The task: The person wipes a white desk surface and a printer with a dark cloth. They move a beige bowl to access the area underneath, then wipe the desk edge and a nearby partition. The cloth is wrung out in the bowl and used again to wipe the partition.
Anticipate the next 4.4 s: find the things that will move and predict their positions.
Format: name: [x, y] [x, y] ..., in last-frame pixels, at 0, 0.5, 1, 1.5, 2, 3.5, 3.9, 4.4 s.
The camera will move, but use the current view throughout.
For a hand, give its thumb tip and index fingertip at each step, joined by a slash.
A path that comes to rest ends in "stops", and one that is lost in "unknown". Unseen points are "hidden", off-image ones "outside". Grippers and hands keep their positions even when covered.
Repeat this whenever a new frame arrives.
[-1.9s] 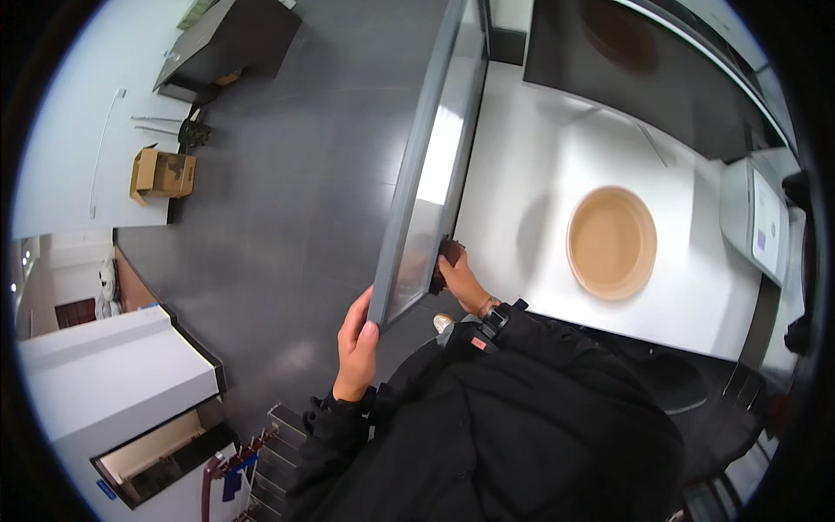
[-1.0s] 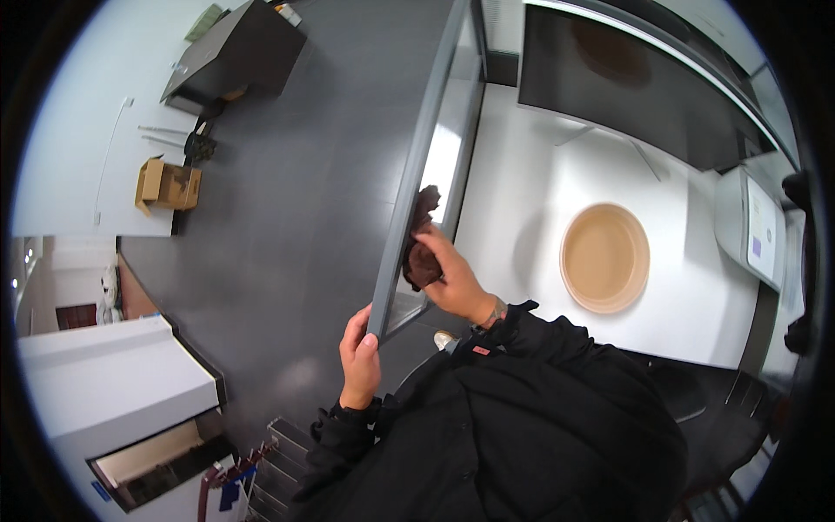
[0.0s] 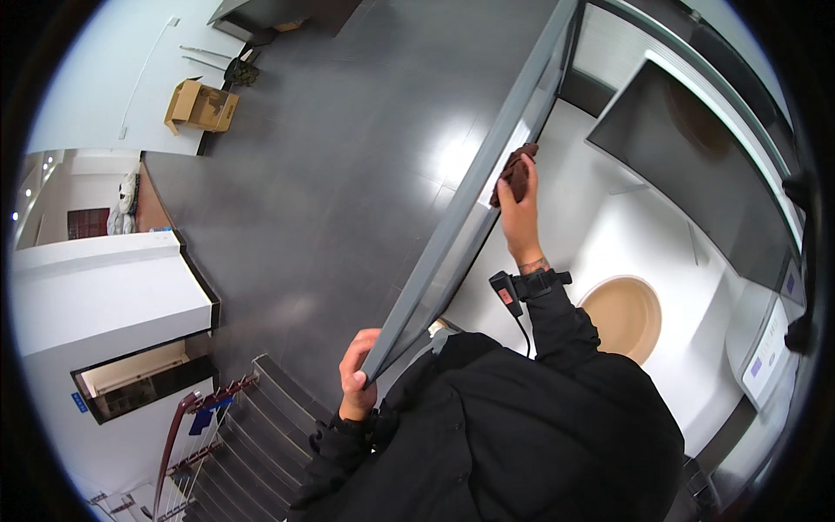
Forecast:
dark brown cloth: [515, 175] [442, 295] [393, 375] [351, 361] [362, 330] [392, 346] [436, 265] [523, 91]
left hand: [362, 370]/[383, 341] [350, 364]/[373, 343] [357, 400]/[368, 377] [353, 368]/[350, 342] [359, 344]/[363, 312] [395, 357]/[384, 349] [435, 280]/[431, 252] [520, 116]/[530, 73]
right hand: [503, 182]/[519, 156] [426, 311]/[446, 278] [388, 378]/[405, 357] [345, 373]/[352, 349] [382, 348]/[383, 334] [399, 365]/[405, 358] [400, 332]/[408, 328] [411, 265]/[419, 264]

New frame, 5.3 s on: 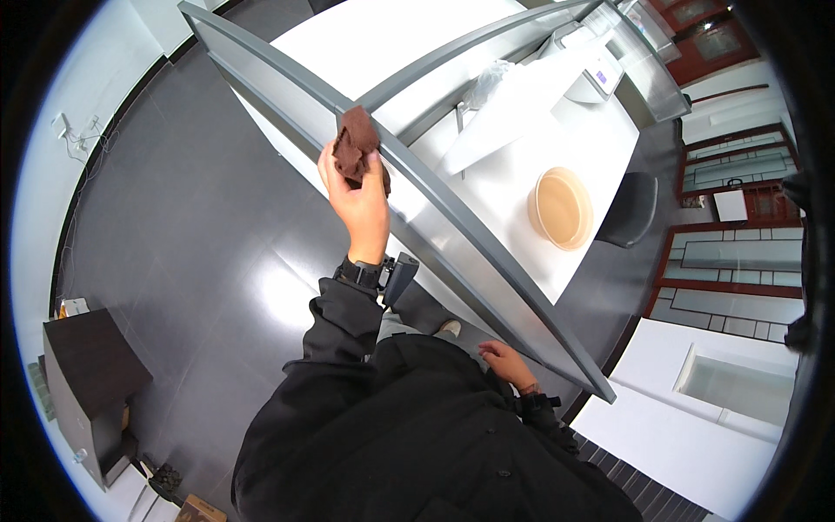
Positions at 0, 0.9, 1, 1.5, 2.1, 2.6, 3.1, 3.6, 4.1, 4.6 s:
dark brown cloth: [356, 146] [548, 352] [559, 365] [576, 387] [542, 373] [576, 391] [547, 377] [564, 381] [507, 310] [362, 168]
left hand: [376, 154]/[346, 138] [551, 351]/[550, 348] [558, 366]/[561, 363] [573, 390]/[579, 386] [539, 374]/[546, 366] [571, 394]/[577, 386] [545, 378]/[552, 370] [560, 382]/[567, 374] [507, 311]/[509, 299] [378, 172]/[354, 159]
right hand: [485, 354]/[481, 347] [525, 393]/[521, 386] [531, 399]/[527, 392] [542, 403]/[537, 397] [538, 395]/[533, 390] [532, 394]/[528, 388] [537, 396]/[532, 390] [533, 392]/[528, 386] [512, 373]/[508, 367] [492, 359]/[487, 352]

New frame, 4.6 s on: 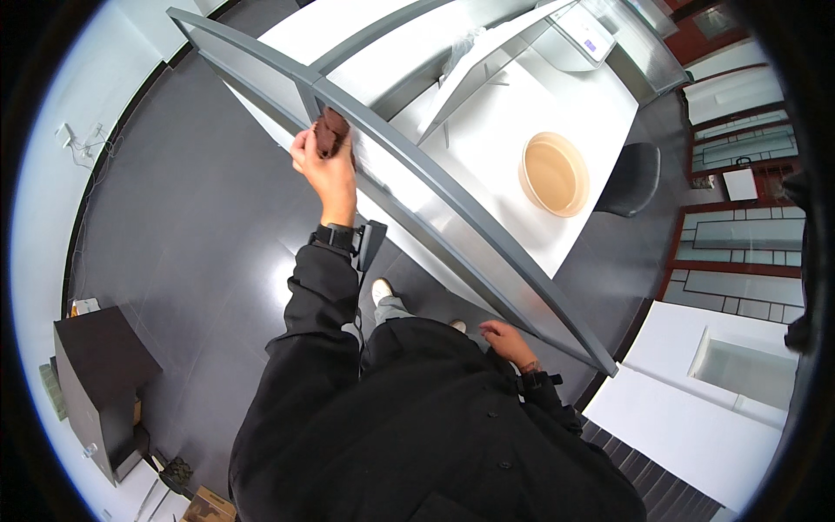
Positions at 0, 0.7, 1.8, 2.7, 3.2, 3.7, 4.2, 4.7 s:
dark brown cloth: [330, 133] [444, 234] [534, 338] [351, 167] [341, 140] [477, 267] [535, 341] [461, 268]
left hand: [346, 136]/[322, 126] [456, 238]/[432, 217] [526, 339]/[534, 328] [351, 174]/[349, 159] [347, 146]/[334, 130] [479, 272]/[478, 260] [528, 341]/[534, 332] [460, 273]/[457, 263]
right hand: [485, 332]/[481, 326] [506, 352]/[502, 346] [534, 369]/[530, 364] [489, 333]/[485, 327] [491, 336]/[487, 331] [526, 353]/[521, 347] [541, 365]/[536, 360] [528, 363]/[524, 357]

